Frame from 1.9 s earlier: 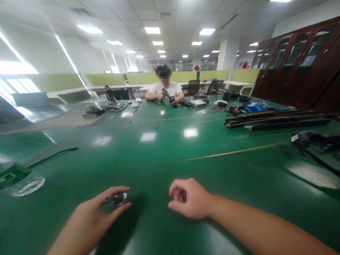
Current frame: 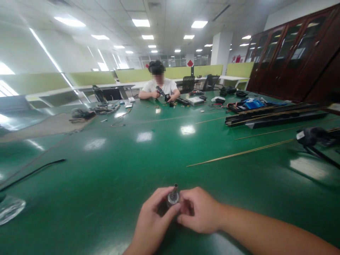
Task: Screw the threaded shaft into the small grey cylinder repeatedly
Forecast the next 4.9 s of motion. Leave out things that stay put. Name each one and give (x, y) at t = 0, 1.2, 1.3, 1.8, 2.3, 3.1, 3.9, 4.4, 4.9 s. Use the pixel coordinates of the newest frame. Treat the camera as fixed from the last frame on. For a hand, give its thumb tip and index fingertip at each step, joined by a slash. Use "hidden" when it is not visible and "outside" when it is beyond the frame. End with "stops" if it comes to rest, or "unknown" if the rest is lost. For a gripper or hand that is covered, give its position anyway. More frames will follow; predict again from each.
grey cylinder with threaded shaft: (174, 196) (174, 191) (174, 193) (179, 201) (175, 194) (167, 190) (175, 200) stops
left hand: (178, 204)/(177, 191) (173, 199)/(175, 183) (173, 201)/(176, 184) (179, 208)/(182, 197) (177, 203)/(174, 187) (172, 199)/(171, 184) (175, 206)/(177, 194) (175, 206)/(176, 199) (175, 207)/(176, 199)
right hand: (181, 223)/(184, 216) (182, 206)/(183, 191) (182, 207)/(182, 191) (184, 208)/(180, 195) (184, 211)/(179, 196) (183, 207)/(180, 186) (185, 207)/(179, 200) (184, 207)/(179, 202) (184, 206)/(180, 202)

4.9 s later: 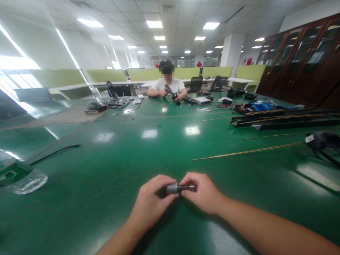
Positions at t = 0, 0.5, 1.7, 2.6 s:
right hand: (184, 193)/(180, 189) (185, 193)/(182, 189) (182, 192)/(186, 188) (185, 188)/(188, 186)

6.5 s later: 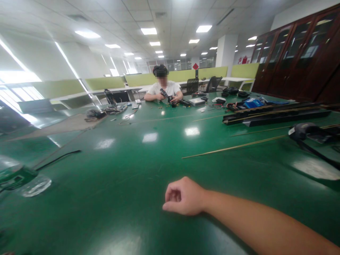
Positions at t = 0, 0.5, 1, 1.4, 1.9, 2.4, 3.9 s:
grey cylinder with threaded shaft: hidden (161, 178) (162, 184) (162, 186) (162, 182) (160, 176) (167, 184)
right hand: (163, 211)/(167, 205) (174, 195)/(174, 184) (168, 194)/(174, 187) (169, 177)/(174, 190) (169, 177)/(176, 192) (168, 180)/(176, 188) (169, 187)/(167, 184)

